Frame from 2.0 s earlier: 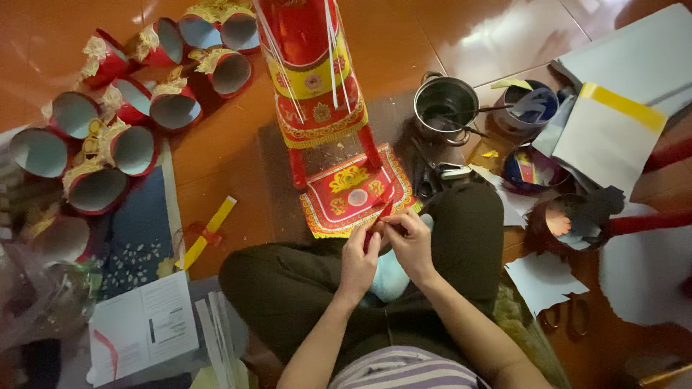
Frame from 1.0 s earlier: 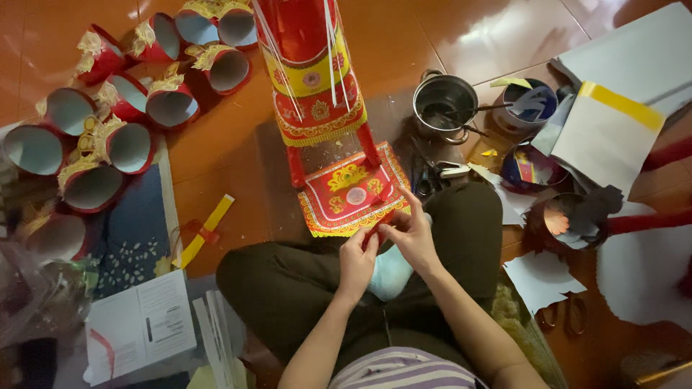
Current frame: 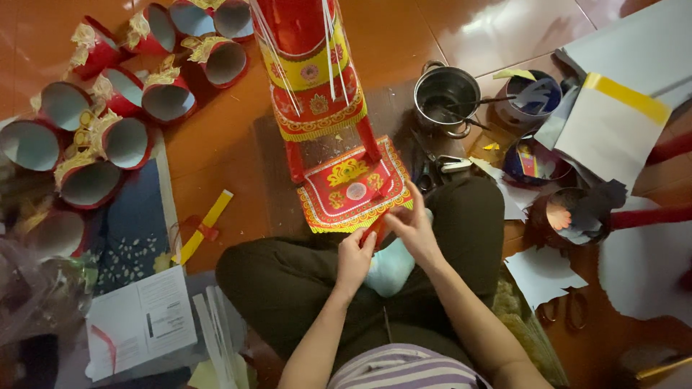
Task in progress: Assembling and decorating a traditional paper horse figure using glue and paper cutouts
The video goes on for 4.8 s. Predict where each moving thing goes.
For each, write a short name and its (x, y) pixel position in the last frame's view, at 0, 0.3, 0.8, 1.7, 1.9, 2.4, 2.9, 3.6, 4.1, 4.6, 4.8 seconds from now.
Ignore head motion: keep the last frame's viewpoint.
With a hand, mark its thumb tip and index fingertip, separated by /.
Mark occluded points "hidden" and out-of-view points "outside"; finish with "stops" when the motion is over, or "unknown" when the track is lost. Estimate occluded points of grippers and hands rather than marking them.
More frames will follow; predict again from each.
red paper horse ear: (375, 228) (375, 236) (376, 215) (353, 202) (354, 201) (354, 211) (354, 210) (354, 202) (353, 203) (367, 225) (368, 234)
left hand: (372, 233)/(376, 231) (373, 243)/(377, 238) (368, 223)/(367, 215) (351, 212)/(355, 214) (349, 212)/(354, 217) (353, 221)/(358, 207) (346, 209)/(350, 211) (346, 205)/(348, 202) (350, 210)/(352, 207) (361, 235)/(371, 232) (364, 245)/(371, 245)
right hand: (384, 217)/(406, 180) (380, 228)/(397, 188) (391, 200)/(392, 190) (363, 226)/(353, 225) (362, 215)/(355, 214) (357, 213)/(359, 215) (386, 188)/(386, 191) (399, 94)/(402, 95) (415, 122)/(418, 110) (379, 224)/(374, 219) (385, 248)/(376, 246)

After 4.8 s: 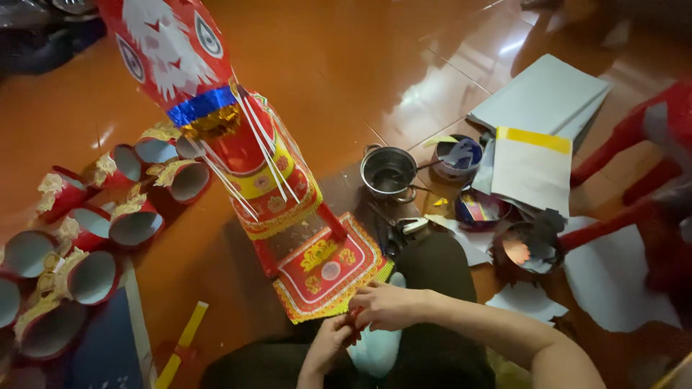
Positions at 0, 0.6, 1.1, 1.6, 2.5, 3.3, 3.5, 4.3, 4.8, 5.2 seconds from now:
red paper horse ear: (353, 320) (371, 338) (376, 323) (361, 313) (363, 319) (362, 281) (354, 282) (353, 308) (349, 292) (354, 292)
small gold paper cutout: (440, 202) (440, 202) (440, 202) (440, 202) (441, 200) (382, 269) (381, 289) (373, 316) (365, 299) (367, 292)
left hand: (352, 331)/(359, 330) (367, 349)/(370, 346) (374, 334)/(377, 334) (364, 319)/(364, 317) (366, 320)/(365, 319) (363, 289)/(372, 275) (357, 292)/(369, 290) (352, 311)/(367, 309) (349, 302)/(357, 298) (359, 310)/(355, 290)
right hand: (370, 332)/(361, 332) (380, 331)/(386, 331) (406, 288)/(409, 293) (450, 213)/(451, 211) (434, 209)/(446, 204) (401, 272)/(390, 256) (387, 287)/(379, 276) (370, 319)/(371, 318) (372, 304)/(372, 303) (370, 298)/(369, 294)

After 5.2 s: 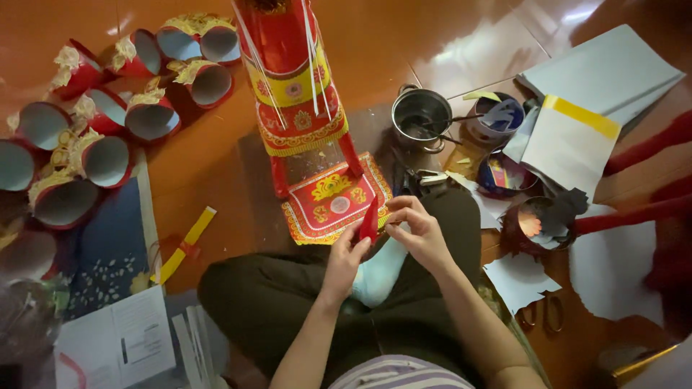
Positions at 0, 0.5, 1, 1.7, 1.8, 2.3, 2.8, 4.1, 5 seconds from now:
red paper horse ear: (369, 221) (368, 223) (373, 224) (377, 231) (375, 234) (363, 242) (367, 243) (344, 234) (331, 206)
red paper horse ear: hidden hidden hidden hidden hidden hidden hidden (356, 238) (337, 216)
thin dark glue brush: (463, 118) (463, 118) (463, 118) (463, 118) (463, 118) (463, 118) (463, 118) hidden (426, 123)
left hand: (371, 238)/(369, 220) (370, 234)/(369, 228) (368, 234)/(371, 234) (371, 239)/(373, 239) (370, 239)/(372, 241) (359, 249)/(363, 248) (366, 265)/(377, 258) (352, 260)/(347, 259) (341, 220)/(342, 226)
right hand: (387, 228)/(386, 224) (371, 226)/(376, 224) (367, 229)/(391, 187) (376, 230)/(393, 189) (378, 226)/(394, 188) (369, 230)/(379, 193) (373, 232)/(373, 203) (428, 141)/(426, 139) (425, 137)/(424, 134)

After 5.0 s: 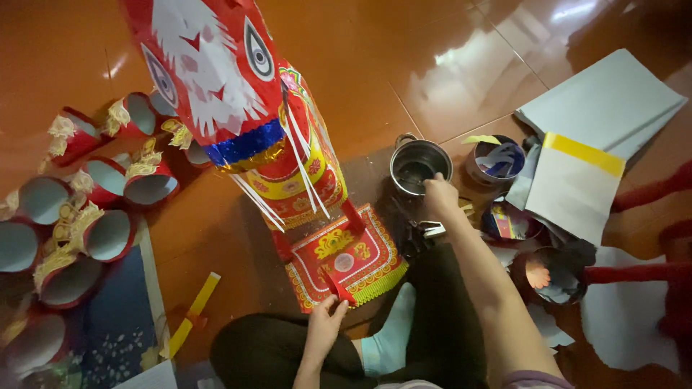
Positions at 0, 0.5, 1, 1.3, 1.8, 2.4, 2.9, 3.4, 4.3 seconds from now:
red paper horse ear: (335, 286) (325, 271) (317, 255) (307, 246) (301, 248) (296, 244) (285, 244) (292, 243) (306, 249)
red paper horse ear: (343, 292) (333, 276) hidden hidden hidden (308, 249) (302, 250) (309, 250) (316, 255)
thin dark glue brush: (428, 178) (405, 204) (389, 219) (353, 266) (352, 266) (346, 255) (348, 256) (354, 253) (428, 187)
left hand: (347, 302)/(348, 308) (334, 281)/(339, 283) (323, 261)/(326, 258) (316, 256)/(329, 254) (311, 261)/(319, 270) (304, 265)/(302, 279) (301, 270)/(304, 279) (305, 270)/(309, 278) (307, 267)/(308, 280)
right hand: (428, 196)/(427, 192) (413, 226)/(413, 219) (420, 250)/(411, 242) (406, 280)/(396, 273) (403, 281)/(394, 273) (396, 263)/(394, 267) (393, 265)/(385, 263) (396, 265)/(387, 260) (439, 199)/(439, 197)

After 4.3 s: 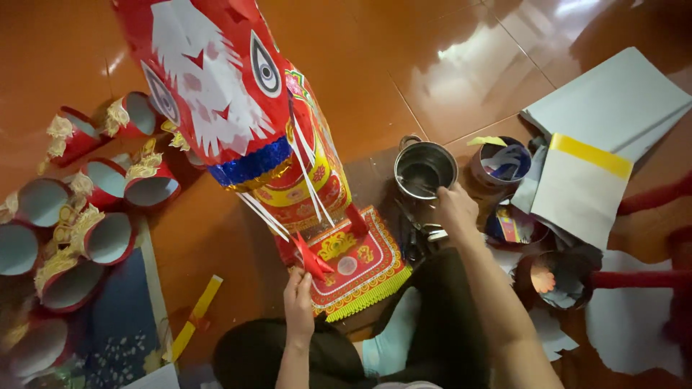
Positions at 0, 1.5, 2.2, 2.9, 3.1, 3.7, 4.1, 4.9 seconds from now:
red paper horse ear: (308, 257) (332, 251) outside outside outside outside outside outside
red paper horse ear: (318, 263) (340, 251) outside outside outside outside outside outside
thin dark glue brush: (430, 191) (451, 191) stops
left hand: (308, 275)/(310, 288) (346, 277)/(342, 283) (25, 56)/outside (140, 29)/outside (129, 38)/outside (136, 36)/outside (134, 36)/outside (226, 47)/outside
right hand: (440, 202)/(441, 201) (347, 277)/(352, 279) outside (260, 33)/outside (256, 40)/(214, 1) (236, 29)/(239, 24) (256, 35)/(211, 9) (252, 45)/(251, 41)

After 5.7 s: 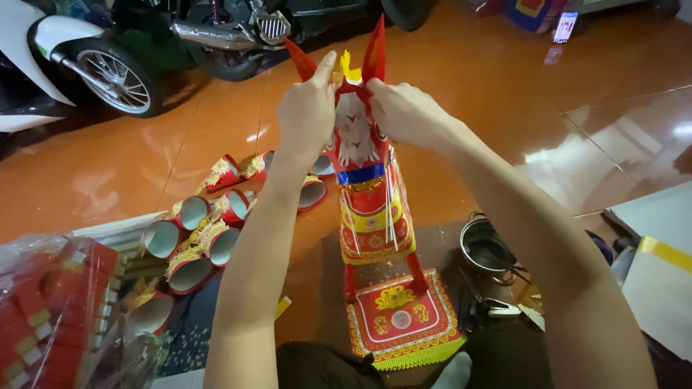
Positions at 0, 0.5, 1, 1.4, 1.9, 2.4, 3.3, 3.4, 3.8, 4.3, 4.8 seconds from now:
orange paper flower cutout: hidden hidden outside outside outside outside (503, 358) (495, 354) (475, 382) (437, 347) (499, 385)
left hand: (332, 84)/(330, 51) (360, 69)/(354, 24) (359, 70)/(348, 32) (425, 337)/(425, 340) outside outside (503, 375)/(502, 370) (492, 369)/(495, 367) outside/(477, 384) (438, 347)/(436, 342) (498, 384)/(497, 377)
right hand: (372, 101)/(379, 105) (381, 110)/(376, 104) (393, 160)/(391, 124) (540, 362)/(540, 368) outside outside (495, 359)/(504, 371) (493, 359)/(488, 362) (465, 384)/(475, 386) (499, 371)/(505, 372) (500, 383)/(500, 360)

